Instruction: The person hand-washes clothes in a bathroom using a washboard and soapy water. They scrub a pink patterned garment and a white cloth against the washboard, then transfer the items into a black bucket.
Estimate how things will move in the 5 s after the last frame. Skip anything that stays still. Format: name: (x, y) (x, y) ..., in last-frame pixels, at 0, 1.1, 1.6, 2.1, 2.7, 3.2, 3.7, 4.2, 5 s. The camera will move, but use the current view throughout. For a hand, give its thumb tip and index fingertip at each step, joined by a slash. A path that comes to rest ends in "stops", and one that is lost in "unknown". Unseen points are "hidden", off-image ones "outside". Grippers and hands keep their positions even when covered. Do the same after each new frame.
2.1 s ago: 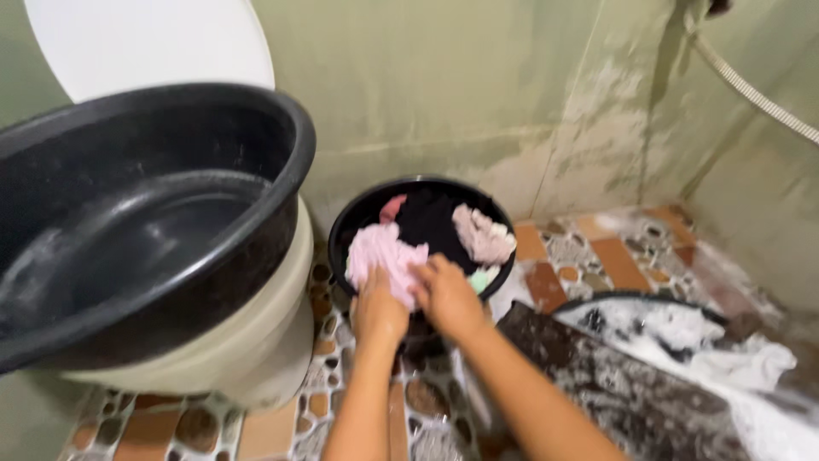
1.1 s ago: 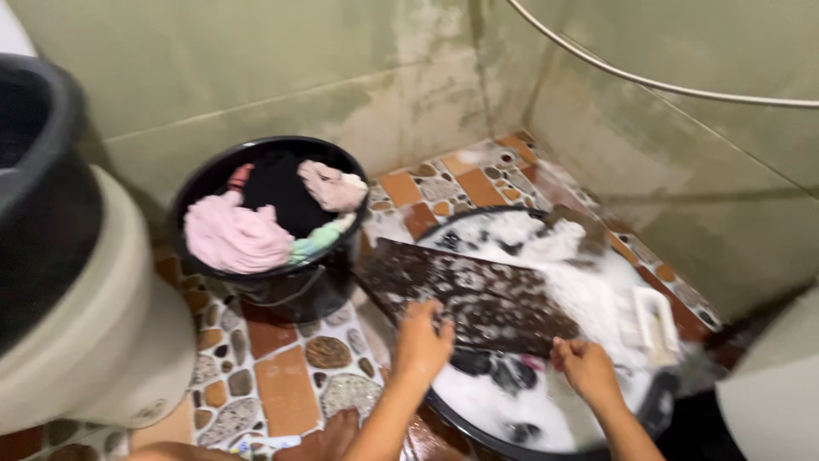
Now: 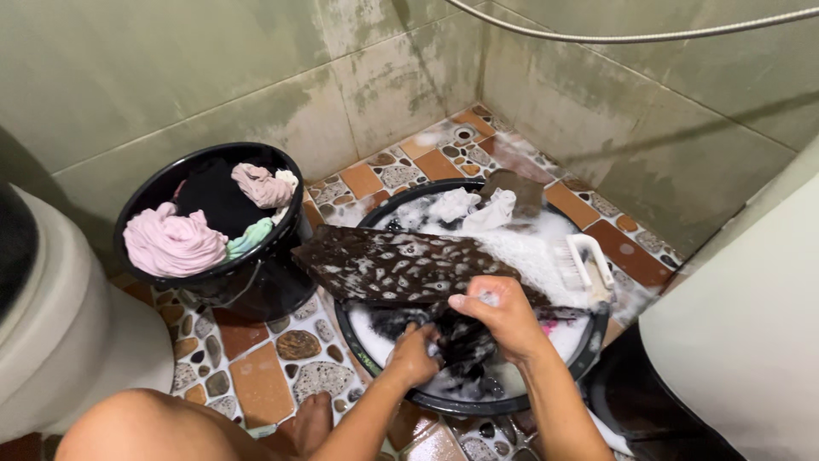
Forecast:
hot pink unicorn-print shorts: (548, 328) (483, 366) (525, 314) (519, 332) (510, 298) (506, 274) (471, 302) (486, 305) (478, 303)
left hand: (437, 363)/(435, 340) (463, 376)/(467, 350) (514, 343)/(509, 310) (504, 322)/(497, 321) (494, 240)/(500, 240) (439, 266)/(439, 259) (445, 260)/(448, 246) (435, 302)/(431, 277) (444, 274)/(458, 271)
right hand: (454, 303)/(478, 314) (470, 352)/(483, 356) (556, 256)/(551, 269) (541, 252)/(534, 256) (511, 282)/(519, 269) (560, 251)/(548, 239) (505, 303)/(510, 293) (523, 274)/(524, 267) (500, 284)/(492, 269)

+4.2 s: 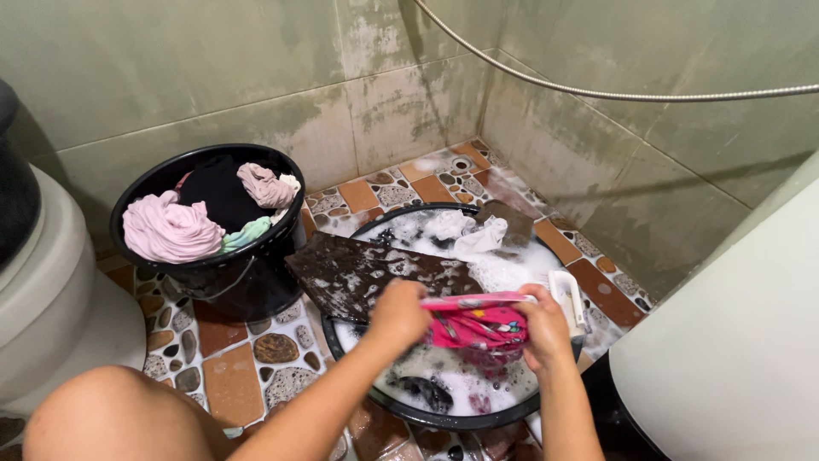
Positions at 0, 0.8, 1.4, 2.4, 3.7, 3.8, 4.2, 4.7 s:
hot pink unicorn-print shorts: (476, 325) (469, 322) (471, 333) (500, 307) (492, 309) (481, 311) (473, 315) (465, 315)
left hand: (426, 318)/(425, 294) (438, 293)/(451, 291) (446, 322)/(450, 314) (410, 325)/(404, 314) (491, 261)/(501, 260) (475, 265)/(483, 264) (453, 299)/(459, 296) (458, 289)/(463, 267)
right hand: (513, 302)/(515, 295) (491, 308)/(484, 293) (500, 316)/(486, 299) (614, 270)/(605, 259) (464, 331)/(467, 328) (457, 332)/(457, 330) (450, 324)/(451, 324) (493, 295)/(454, 298)

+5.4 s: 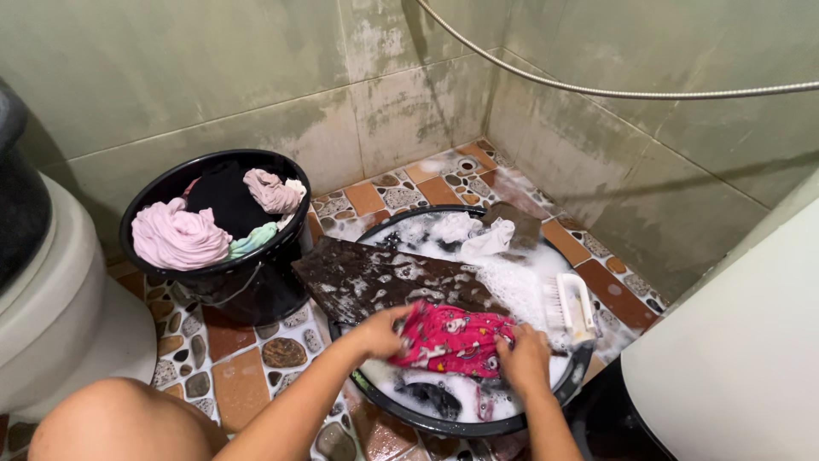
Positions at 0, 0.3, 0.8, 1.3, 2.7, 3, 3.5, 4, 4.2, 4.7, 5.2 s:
hot pink unicorn-print shorts: (454, 341) (428, 361) (452, 334) (442, 320) (436, 314) (454, 311) (456, 306) (434, 314) (455, 312) (443, 314) (439, 315)
white scrub brush: (572, 306) (572, 306) (572, 306) (558, 287) (534, 296) (384, 284) (419, 291) (496, 300) (396, 298) (426, 280) (533, 297)
left hand: (406, 357)/(414, 310) (375, 337)/(385, 316) (367, 304)/(391, 283) (407, 294)/(374, 283) (387, 310)/(380, 290) stops
right hand: (497, 340)/(509, 333) (482, 362)/(486, 365) (536, 297)/(539, 300) (546, 303)/(582, 293) (517, 306)/(549, 292) (396, 312)/(415, 294) (418, 320)/(437, 305) (481, 321)/(522, 291) (405, 325)/(428, 298) (426, 301)/(444, 286) (518, 306)/(549, 295)

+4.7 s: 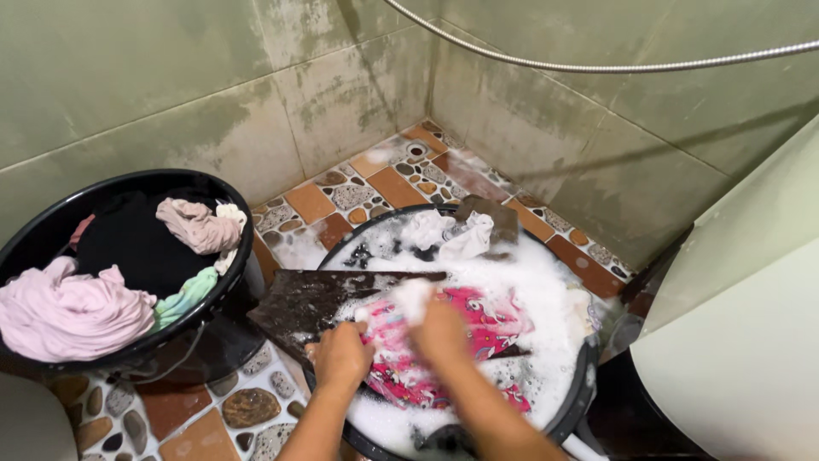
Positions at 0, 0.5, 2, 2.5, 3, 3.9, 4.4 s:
hot pink unicorn-print shorts: (442, 343) (436, 344) (422, 269) (409, 282) (409, 298) (426, 307) (425, 304)
white scrub brush: (411, 301) (526, 300) (426, 361) (462, 374) (515, 334) (538, 309) (508, 308)
left hand: (375, 348)/(367, 328) (371, 346)/(367, 328) (384, 283)/(383, 292) (350, 310)/(356, 287) (345, 309)/(349, 317) (375, 348)/(365, 357) (372, 347)/(360, 357)
right hand: (415, 325)/(432, 304) (513, 313)/(542, 295) (420, 370)/(442, 339) (454, 386)/(478, 373) (512, 334)/(517, 340) (518, 330)/(547, 300) (495, 328)/(514, 293)

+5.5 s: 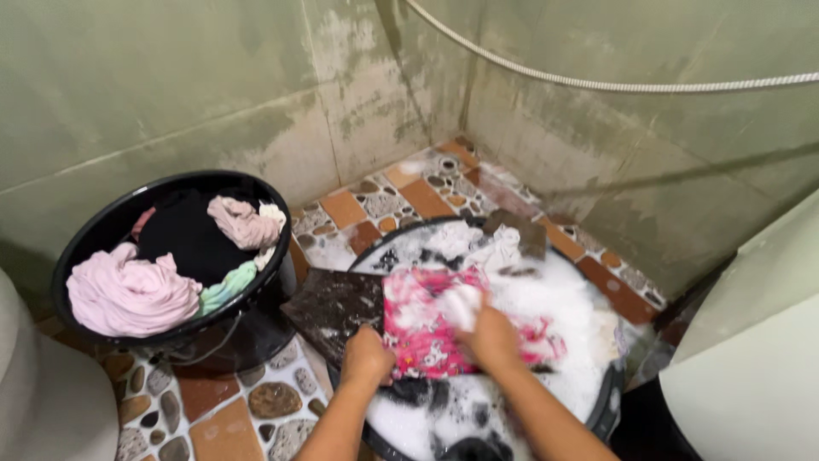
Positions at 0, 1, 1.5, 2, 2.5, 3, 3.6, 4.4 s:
hot pink unicorn-print shorts: (433, 323) (494, 326) (461, 357) (460, 354) (474, 395) (429, 353) (433, 348) (452, 329)
white scrub brush: (461, 306) (536, 360) (505, 359) (530, 337) (568, 371) (519, 274) (508, 273) (393, 314)
left hand: (393, 350)/(374, 339) (478, 339)/(480, 325) (467, 328)/(491, 346) (437, 331)/(480, 350) (446, 349)/(468, 364) (370, 312)/(364, 312) (388, 354)/(370, 320) (387, 357)/(371, 322)
right hand: (453, 332)/(483, 306) (554, 361)/(531, 347) (519, 356)/(498, 343) (549, 334)/(535, 320) (562, 367)/(570, 367) (495, 291)/(553, 268) (487, 300)/(512, 277) (406, 344)/(420, 304)

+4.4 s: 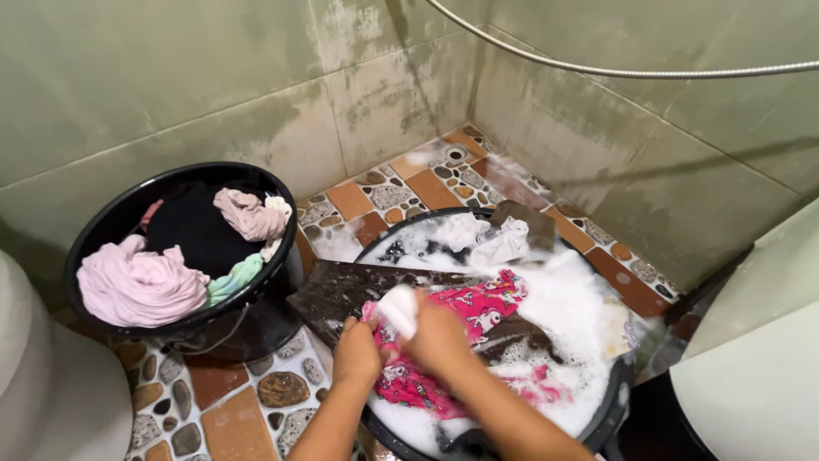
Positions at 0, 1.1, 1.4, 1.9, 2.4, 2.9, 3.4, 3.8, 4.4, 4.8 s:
hot pink unicorn-print shorts: (458, 327) (444, 333) (446, 329) (450, 319) (456, 319) (445, 318) (443, 325) (450, 311) (425, 330) (442, 349)
white scrub brush: (398, 311) (495, 402) (517, 398) (509, 266) (544, 289) (563, 304) (488, 286) (538, 299) (551, 323) (551, 323)
left hand: (392, 355)/(375, 320) (413, 350)/(410, 348) (400, 302)/(399, 281) (411, 330)/(388, 296) (405, 334)/(390, 311) (403, 332)/(393, 319) (408, 336)/(401, 333) (413, 318)/(409, 304) (391, 282)/(425, 299) (463, 327)/(461, 307)
right hand: (411, 342)/(425, 301) (499, 415)/(497, 393) (522, 415)/(511, 387) (486, 306)/(504, 279) (528, 311)/(552, 291) (539, 311)/(574, 292) (488, 311)/(504, 281) (534, 302)/(549, 264) (455, 338)/(444, 329) (446, 339)/(413, 362)

